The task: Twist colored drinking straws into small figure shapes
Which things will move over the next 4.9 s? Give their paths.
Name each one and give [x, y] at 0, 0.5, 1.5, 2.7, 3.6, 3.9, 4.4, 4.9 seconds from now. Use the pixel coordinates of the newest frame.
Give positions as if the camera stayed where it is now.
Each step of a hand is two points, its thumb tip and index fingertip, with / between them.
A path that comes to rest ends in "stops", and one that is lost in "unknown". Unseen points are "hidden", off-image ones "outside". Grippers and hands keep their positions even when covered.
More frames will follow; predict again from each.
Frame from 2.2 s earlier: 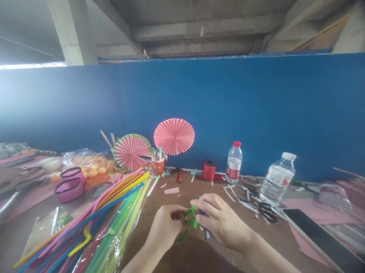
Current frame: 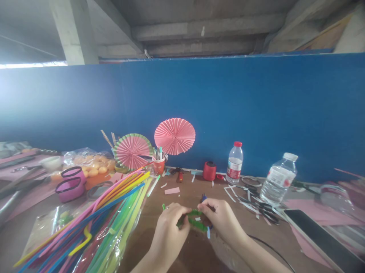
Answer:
green twisted straw figure: [194, 220] [198, 222] [191, 244] [192, 223] [196, 224] [197, 228] [194, 221] [194, 224]
left hand: [183, 218]/[192, 215] [188, 219]/[196, 215] [200, 223]/[203, 236] [190, 214]/[194, 227] [188, 219]/[191, 228] [190, 222]/[198, 216] [190, 214]/[191, 215] [189, 214]/[192, 219]
right hand: [199, 204]/[202, 216] [199, 200]/[202, 211] [197, 208]/[200, 217] [198, 214]/[196, 206] [199, 217]/[199, 221] [200, 218]/[205, 223] [200, 211]/[198, 212] [198, 216]/[198, 216]

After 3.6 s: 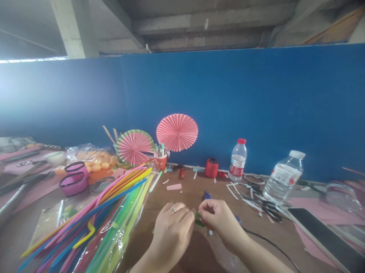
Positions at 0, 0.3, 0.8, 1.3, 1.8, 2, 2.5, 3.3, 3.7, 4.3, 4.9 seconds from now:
green twisted straw figure: [198, 220] [199, 224] [196, 218] [197, 220] [195, 204] [193, 189] [179, 193] [186, 204] [187, 205] [194, 197] [199, 202]
left hand: [190, 215]/[193, 224] [192, 219]/[200, 213] [192, 210]/[194, 211] [192, 210]/[194, 215] [189, 218]/[192, 200] [179, 198]/[164, 182] [183, 197]/[184, 194] [188, 200]/[187, 210] [190, 203]/[189, 211] [194, 208]/[196, 210] [196, 220]/[195, 223]
right hand: [201, 213]/[201, 217] [202, 215]/[207, 220] [203, 208]/[200, 209] [200, 212]/[200, 213] [207, 193]/[209, 198] [213, 189]/[215, 192] [193, 213]/[194, 211] [192, 213]/[191, 218] [193, 215]/[193, 224] [197, 206]/[197, 210] [197, 204]/[198, 214]

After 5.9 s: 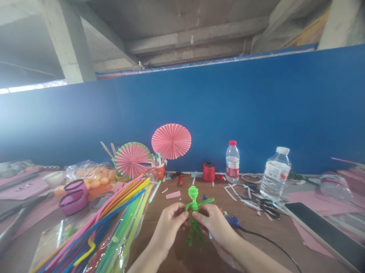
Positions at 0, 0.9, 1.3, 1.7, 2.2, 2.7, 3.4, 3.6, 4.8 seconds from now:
green twisted straw figure: [194, 212] [195, 210] [192, 212] [188, 213] [192, 216] [193, 217] [189, 214] [185, 213] hidden
left hand: [189, 212]/[191, 214] [191, 210]/[191, 207] [193, 216]/[193, 208] [190, 214]/[189, 207] [194, 221]/[193, 214] [195, 220]/[194, 214] [188, 211]/[189, 207] [184, 206]/[186, 205] [177, 207]/[176, 202]
right hand: [192, 211]/[194, 218] [190, 213]/[191, 216] [194, 209]/[202, 200] [206, 203]/[198, 196] [205, 208]/[201, 216] [197, 207]/[200, 209] [203, 196]/[201, 196] [203, 201]/[202, 201] unknown

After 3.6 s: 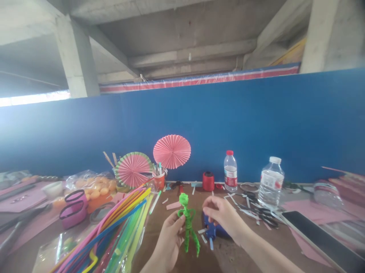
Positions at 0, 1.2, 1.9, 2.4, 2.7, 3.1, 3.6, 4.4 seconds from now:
green twisted straw figure: [188, 221] hidden [217, 194] stops
blue hot glue gun: [214, 227] [214, 227] [211, 223] [228, 209] [229, 211] [227, 207] [223, 207] [228, 207]
left hand: [186, 216]/[187, 215] [178, 217]/[177, 213] [178, 220]/[178, 215] [180, 221]/[180, 217] [181, 221]/[181, 219] [181, 220]/[181, 220] [181, 221]/[182, 222] [182, 222]/[183, 223]

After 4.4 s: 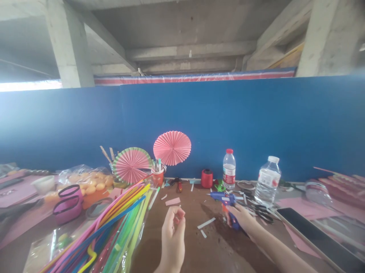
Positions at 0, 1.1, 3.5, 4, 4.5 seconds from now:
blue hot glue gun: [228, 203] [235, 196] [249, 202] stops
left hand: [183, 217]/[184, 218] [186, 220]/[186, 220] [116, 203]/[118, 201] [122, 200]/[122, 192] [124, 216]/[125, 196]
right hand: [226, 206]/[227, 212] [240, 206]/[237, 198] [219, 227]/[215, 226] stops

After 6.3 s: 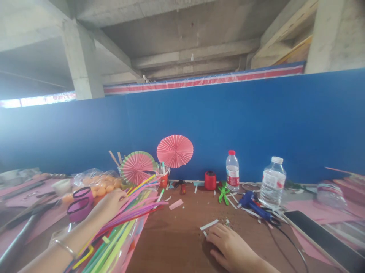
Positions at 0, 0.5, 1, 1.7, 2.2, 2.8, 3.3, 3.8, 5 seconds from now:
pair of pink straws: hidden hidden hidden [199, 221] [218, 225] [220, 227] [220, 226] [218, 228] [213, 230]
single pink straw: hidden hidden hidden [174, 252] [168, 223] [148, 221] [160, 230] [126, 214] [126, 214]
right hand: [215, 251]/[210, 247] [215, 251]/[210, 246] [215, 252]/[210, 246] [215, 229]/[208, 234] [212, 223]/[211, 230] [216, 220]/[215, 227] [216, 220]/[215, 228] [215, 220]/[214, 225] [218, 219]/[220, 221]

